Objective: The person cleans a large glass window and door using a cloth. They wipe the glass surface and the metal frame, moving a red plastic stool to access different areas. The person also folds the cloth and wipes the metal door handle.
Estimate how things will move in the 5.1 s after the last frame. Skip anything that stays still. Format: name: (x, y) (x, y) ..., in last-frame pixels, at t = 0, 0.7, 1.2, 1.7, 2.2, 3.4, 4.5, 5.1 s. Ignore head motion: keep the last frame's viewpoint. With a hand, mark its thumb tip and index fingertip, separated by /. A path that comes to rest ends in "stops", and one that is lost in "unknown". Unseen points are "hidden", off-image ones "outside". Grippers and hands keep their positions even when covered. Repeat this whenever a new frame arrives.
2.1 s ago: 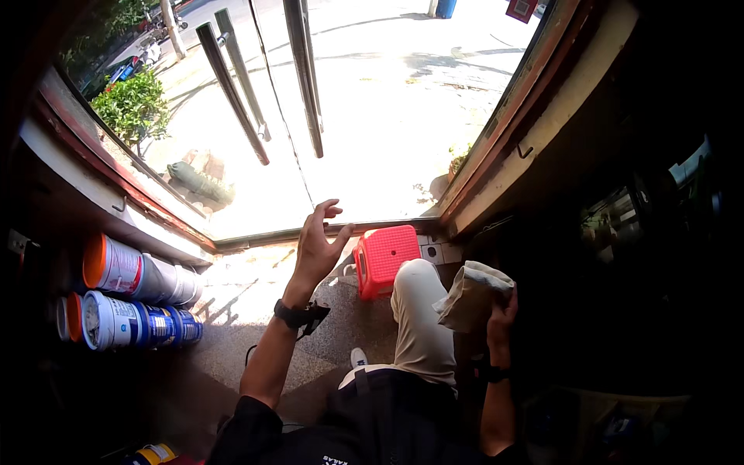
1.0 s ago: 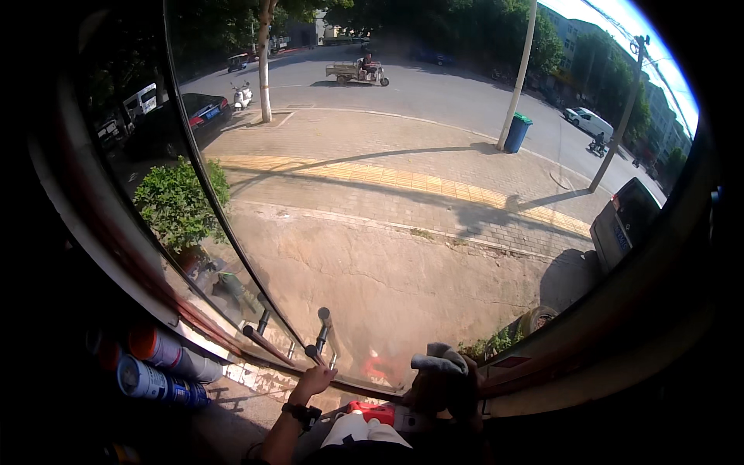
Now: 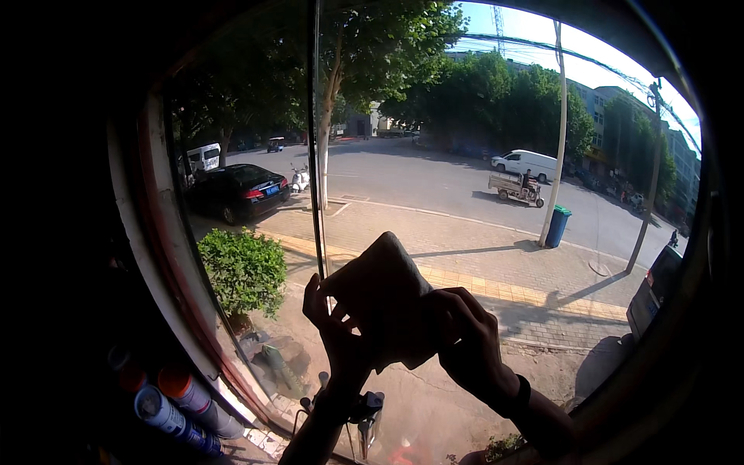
grey cleaning cloth: (384, 296) (367, 161) (369, 49) (409, 57) (414, 83) outside (429, 3) (446, 76)
left hand: (386, 315)/(316, 276) (356, 199)/(368, 171) (386, 71)/(392, 60) (347, 298)/(334, 281) (381, 347)/(376, 347) (357, 8)/(363, 2) (407, 16)/(417, 3) (421, 88)/(433, 68)
right hand: (430, 322)/(429, 296) (398, 187)/(398, 175) (386, 61)/(370, 55) (366, 102)/(362, 83) (399, 116)/(383, 98) outside outside (464, 85)/(457, 75)

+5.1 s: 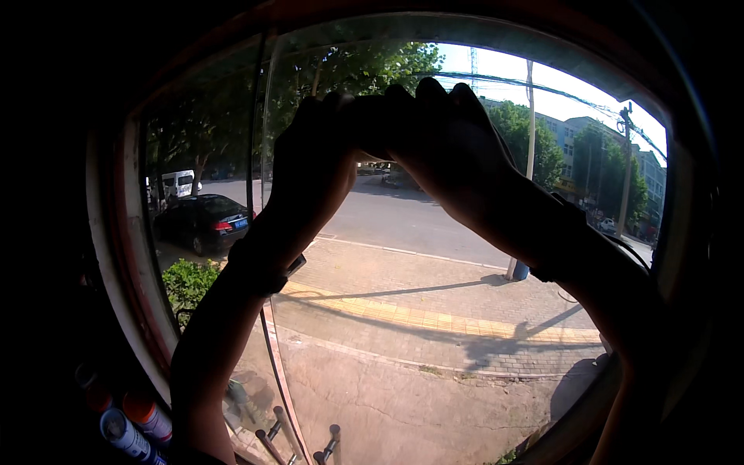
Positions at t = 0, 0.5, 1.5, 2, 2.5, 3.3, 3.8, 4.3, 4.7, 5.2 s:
grey cleaning cloth: (372, 122) (410, 106) (511, 218) (550, 63) (587, 124) (640, 178) (619, 225) (668, 133) (677, 188) (692, 196)
left hand: (351, 135)/(360, 115) (389, 124)/(406, 95) (468, 218)/(496, 190) (535, 82)/(549, 68) (576, 144)/(588, 131) (612, 150)/(625, 133) (619, 211)/(633, 202) (662, 120)/(658, 117) (668, 164)/(672, 154) (696, 175)/(692, 175)
right hand: (387, 130)/(379, 121) (438, 120)/(429, 101) (517, 212)/(518, 184) (569, 91)/(568, 81) (610, 150)/(609, 129) (629, 159)/(634, 141) (634, 224)/(637, 212) (661, 151)/(668, 138) (673, 194)/(678, 186) (695, 208)/(696, 205)

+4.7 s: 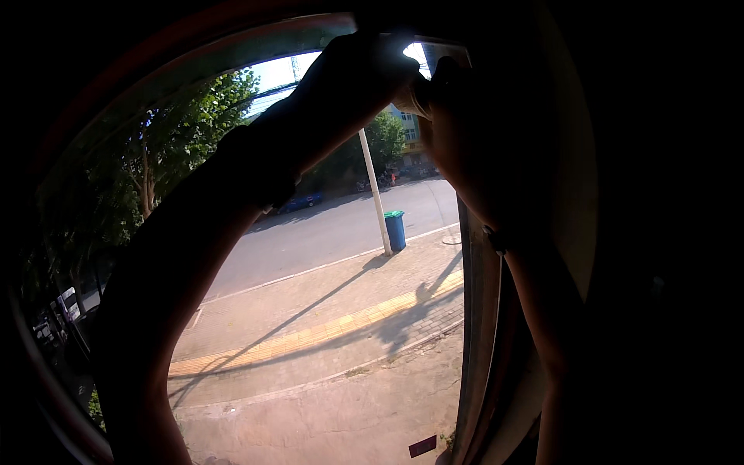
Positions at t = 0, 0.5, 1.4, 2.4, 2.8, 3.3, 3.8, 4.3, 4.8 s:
grey cleaning cloth: (420, 93) (470, 88) (403, 161) (372, 191) (284, 209) (473, 181) (289, 225) (132, 289) (118, 317)
left hand: (396, 76)/(399, 61) (470, 61)/(465, 67) (408, 125)/(411, 111) (367, 168)/(381, 145) (274, 203)/(285, 186) (476, 159)/(478, 154) (261, 216)/(265, 208) (122, 285)/(117, 272) (112, 332)/(107, 316)
right hand: (414, 103)/(413, 89) (476, 97)/(477, 93) (405, 180)/(411, 161) (366, 202)/(360, 183) (281, 232)/(269, 214) (475, 178)/(500, 155) (298, 229)/(302, 216) (138, 300)/(124, 290) (120, 328)/(106, 321)

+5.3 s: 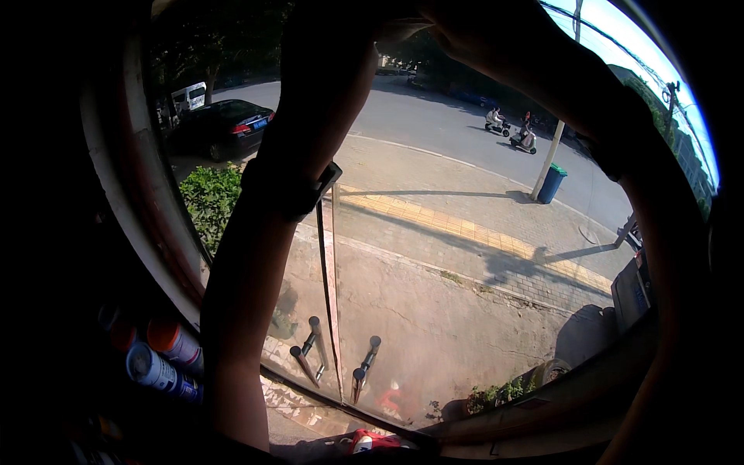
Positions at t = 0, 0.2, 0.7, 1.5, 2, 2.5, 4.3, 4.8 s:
grey cleaning cloth: (403, 21) (410, 129) outside outside (593, 156) (637, 79) (639, 333) (671, 332)
left hand: (400, 12)/outside (389, 136)/(392, 105) outside outside (563, 134)/(586, 118) (596, 73)/(626, 61) (618, 335)/(640, 331) unknown
right hand: (430, 11)/(423, 11) (412, 151)/(407, 139) outside (579, 4)/outside (606, 153)/(611, 129) (650, 101)/(646, 79) (633, 332)/(648, 325) unknown

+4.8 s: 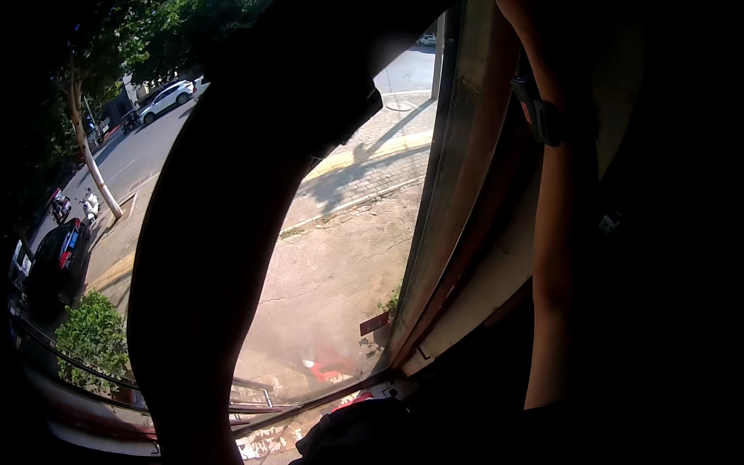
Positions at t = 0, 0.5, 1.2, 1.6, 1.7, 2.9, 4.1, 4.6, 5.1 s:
grey cleaning cloth: (419, 161) (494, 119) (457, 247) (450, 164) (435, 83) (286, 337) (117, 275) (132, 337) (189, 365)
left hand: outside (484, 131)/(494, 119) (442, 262)/(445, 254) unknown
right hand: outside (476, 121)/(494, 99) (437, 253)/(451, 233) outside (437, 51)/(417, 29) (315, 340)/(290, 329) (151, 275)/(114, 271) (158, 339)/(120, 334) (215, 376)/(195, 367)

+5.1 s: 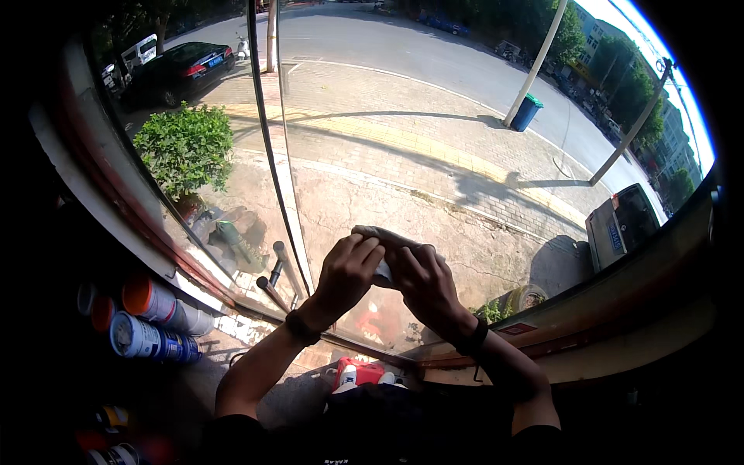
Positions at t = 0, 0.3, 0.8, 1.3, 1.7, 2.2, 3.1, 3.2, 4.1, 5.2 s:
grey cleaning cloth: (387, 250) (370, 145) (332, 213) (379, 137) (385, 274) (431, 263) (555, 229) (528, 268) (539, 314) (550, 332)
left hand: (373, 262)/(380, 248) (356, 160)/(361, 130) (323, 234)/(321, 225) (348, 144)/(351, 127) (369, 282)/(374, 274) (500, 98)/(536, 93) (534, 248)/(543, 241) (506, 276)/(509, 269) (520, 319)/(531, 314) (535, 339)/(540, 334)
right hand: (403, 278)/(394, 256) (406, 167)/(378, 127) (345, 238)/(341, 224) (407, 135)/(378, 110) (394, 289)/(386, 275) (583, 134)/(578, 110) (552, 248)/(571, 232) (525, 275)/(538, 262) (544, 314)/(545, 313) (544, 335)/(551, 331)

